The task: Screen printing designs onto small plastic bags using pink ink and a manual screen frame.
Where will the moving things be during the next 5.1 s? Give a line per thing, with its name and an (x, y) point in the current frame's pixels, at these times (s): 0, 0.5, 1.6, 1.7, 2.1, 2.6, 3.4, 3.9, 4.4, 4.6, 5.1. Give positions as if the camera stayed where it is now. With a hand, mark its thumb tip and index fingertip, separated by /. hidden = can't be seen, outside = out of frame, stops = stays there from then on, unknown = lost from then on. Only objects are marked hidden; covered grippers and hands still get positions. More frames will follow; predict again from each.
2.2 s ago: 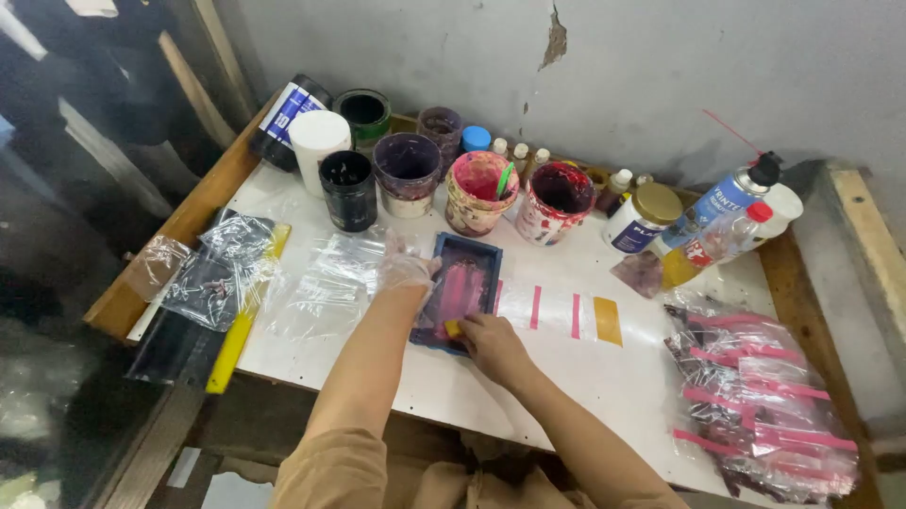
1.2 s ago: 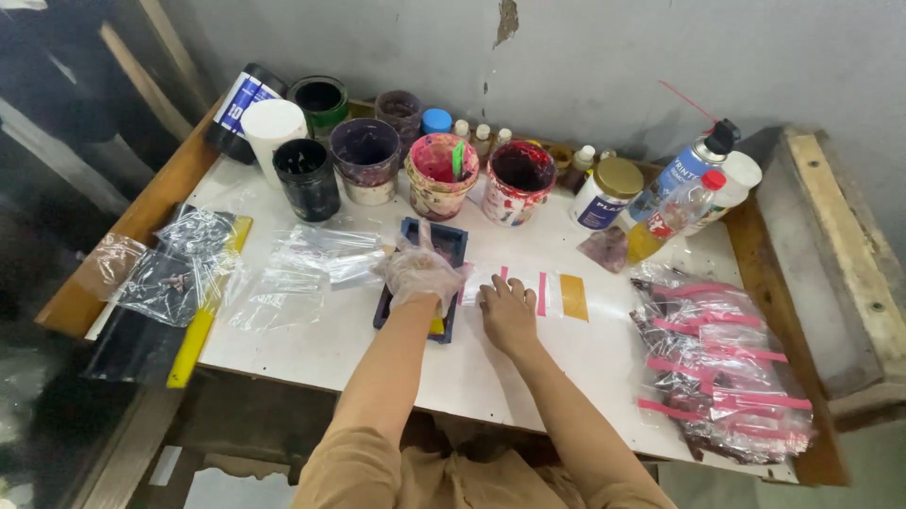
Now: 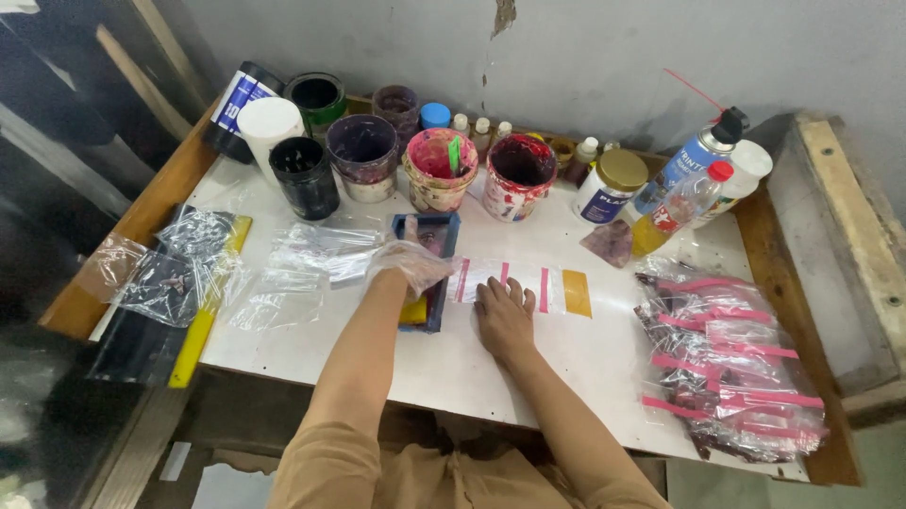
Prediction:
blue screen printing frame: (422, 273) (381, 281) (387, 332) (362, 334) (258, 337) (188, 326) (222, 304) (211, 309) (203, 315) stops
left hand: (459, 262)/(409, 214) (424, 280)/(374, 227) (422, 365)/(409, 289) (408, 338)/(388, 282) (307, 357)/(278, 289) (221, 335)/(173, 275) (240, 305)/(212, 255) (251, 317)/(211, 260) (383, 253)/(387, 261) (398, 229)/(389, 239) (412, 223)/(404, 226)
right hand: (477, 302)/(480, 287) (481, 302)/(483, 284) (492, 292)/(492, 282) (465, 297)/(464, 284) (377, 318)/(375, 306) (243, 345)/(247, 320) (297, 282)/(296, 259) (371, 277)/(374, 260) (549, 271)/(554, 264) (588, 274)/(591, 265) (559, 260)/(561, 257)

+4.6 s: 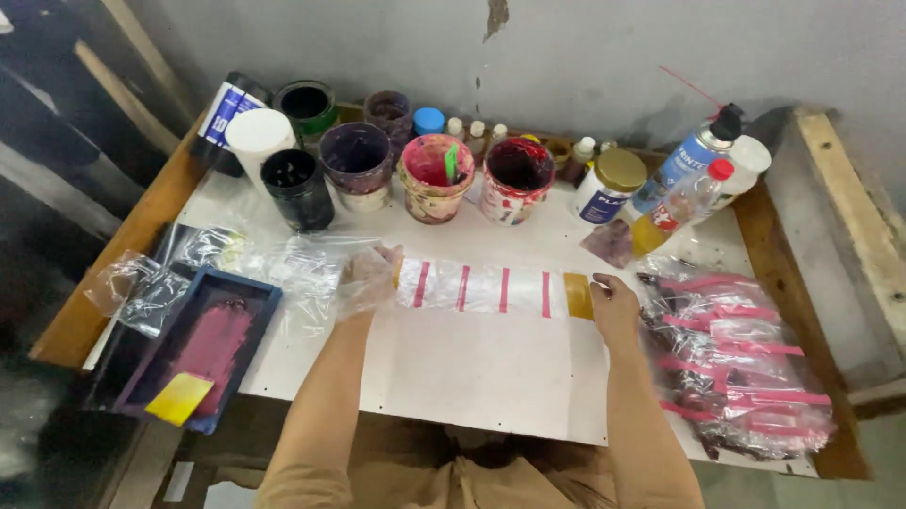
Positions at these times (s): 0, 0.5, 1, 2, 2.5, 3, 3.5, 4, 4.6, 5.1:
plastic bag with pink stripes: (484, 290) (486, 293) (487, 295) (488, 290) (487, 291) (487, 290) (489, 288) (520, 300) (661, 318) (728, 336)
left hand: (400, 249)/(391, 258) (415, 244)/(406, 246) (403, 253)/(393, 258) (410, 252)/(402, 248) (404, 260)/(393, 252) (410, 276)/(399, 254) (405, 275)/(394, 251) (447, 254)/(435, 242) (628, 229)/(628, 212) (699, 219)/(706, 217)
right hand: (593, 285)/(595, 276) (562, 272)/(564, 268) (564, 276)/(565, 275) (570, 281)/(570, 281) (565, 289)/(571, 277) (564, 298)/(573, 280) (570, 294)/(580, 277) (608, 322)/(621, 306) (730, 380)/(750, 372) (790, 444)/(809, 445)

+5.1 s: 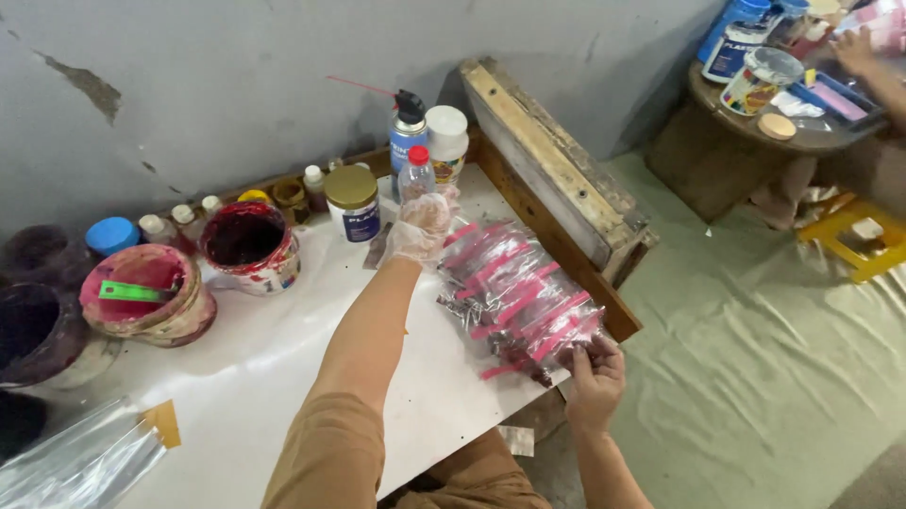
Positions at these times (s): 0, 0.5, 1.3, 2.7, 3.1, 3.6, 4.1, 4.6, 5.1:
clear plastic bag: hidden hidden hidden hidden hidden (28, 503) (53, 487) (197, 381) (237, 370)
left hand: (442, 195)/(451, 187) (465, 209)/(468, 200) (431, 269)/(410, 246) (216, 426)/(217, 457) outside outside outside/(109, 504) (182, 400)/(173, 399) (200, 384)/(192, 385)
right hand: (581, 349)/(592, 340) (575, 365)/(586, 354) (515, 361)/(539, 342) (337, 402)/(335, 375) (241, 446)/(238, 425) (128, 471)/(128, 448) (106, 395)/(99, 404) (254, 343)/(248, 353) (297, 355)/(308, 335)

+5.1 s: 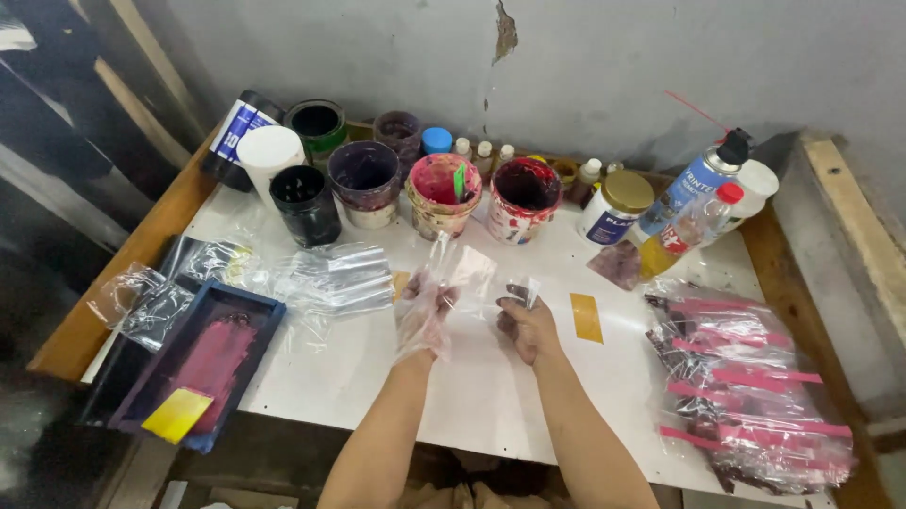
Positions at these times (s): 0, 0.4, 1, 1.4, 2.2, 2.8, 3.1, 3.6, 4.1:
clear plastic bag: (467, 283) (481, 290) (476, 316) (476, 316) (478, 305) (486, 298) (485, 298) (482, 304) (477, 305)
left hand: (433, 277)/(425, 274) (420, 282)/(411, 279) (418, 293)/(397, 289) (414, 294)/(395, 288) (403, 283)/(392, 280) (415, 293)/(402, 289) (415, 295)/(402, 289) (422, 303)/(408, 291) (416, 305)/(410, 296)
right hand: (499, 302)/(512, 293) (544, 302)/(546, 295) (536, 302)/(549, 304) (539, 320)/(547, 306) (549, 302)/(551, 304) (565, 303)/(559, 302) (556, 312)/(565, 306) (562, 307)/(583, 283) (517, 307)/(537, 307)

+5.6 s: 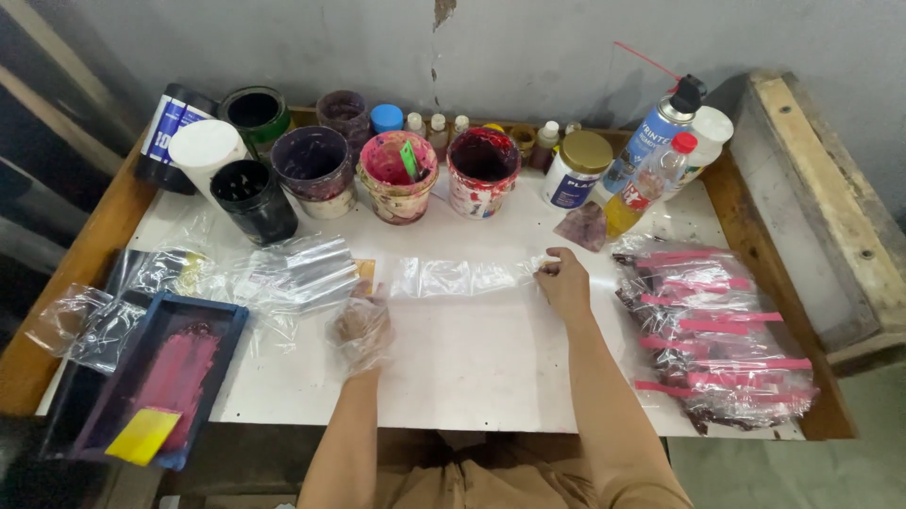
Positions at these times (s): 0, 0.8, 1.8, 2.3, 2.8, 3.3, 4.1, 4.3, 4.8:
left hand: (387, 279)/(374, 278) (381, 291)/(374, 285) (378, 284)/(361, 282) (380, 281)/(361, 279) (374, 284)/(357, 283) (365, 288)/(356, 284) (373, 281)/(364, 276) (460, 280)/(447, 265) (542, 286)/(527, 266)
right hand: (538, 276)/(549, 254) (534, 278)/(544, 252) (542, 284)/(540, 281) (556, 295)/(553, 291) (519, 307)/(536, 284) (502, 300)/(533, 271) (547, 290)/(541, 277) stops

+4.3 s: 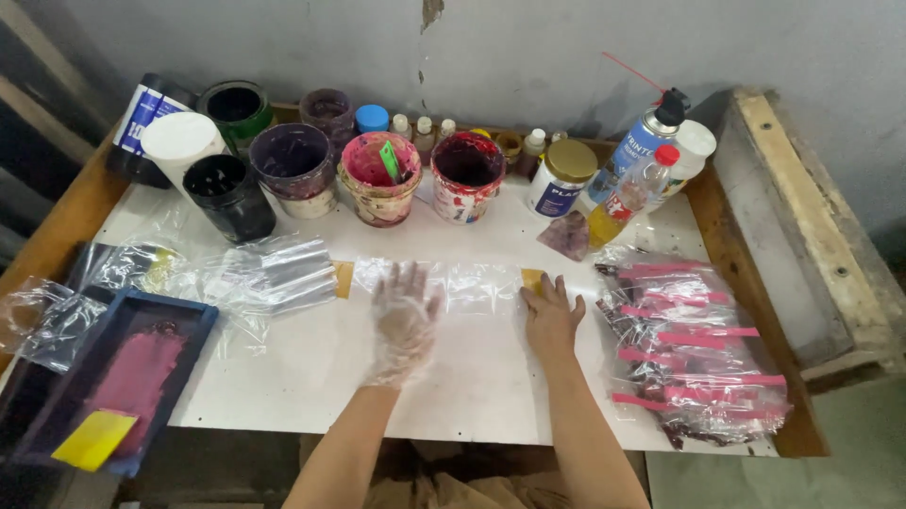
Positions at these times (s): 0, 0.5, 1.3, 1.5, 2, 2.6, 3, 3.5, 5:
left hand: (442, 288)/(430, 272) (525, 297)/(512, 276) (491, 308)/(482, 270) (462, 297)/(438, 261) (414, 286)/(389, 261) (404, 279)/(389, 259) (402, 277)/(386, 259) (397, 279)/(380, 262) (518, 310)/(507, 264)
right hand: (533, 303)/(520, 293) (533, 300)/(520, 291) (489, 305)/(502, 279) (488, 307)/(502, 282) (490, 290)/(512, 266) (439, 286)/(466, 266) (516, 276)/(532, 258) (484, 306)/(515, 275) (540, 293)/(563, 266)

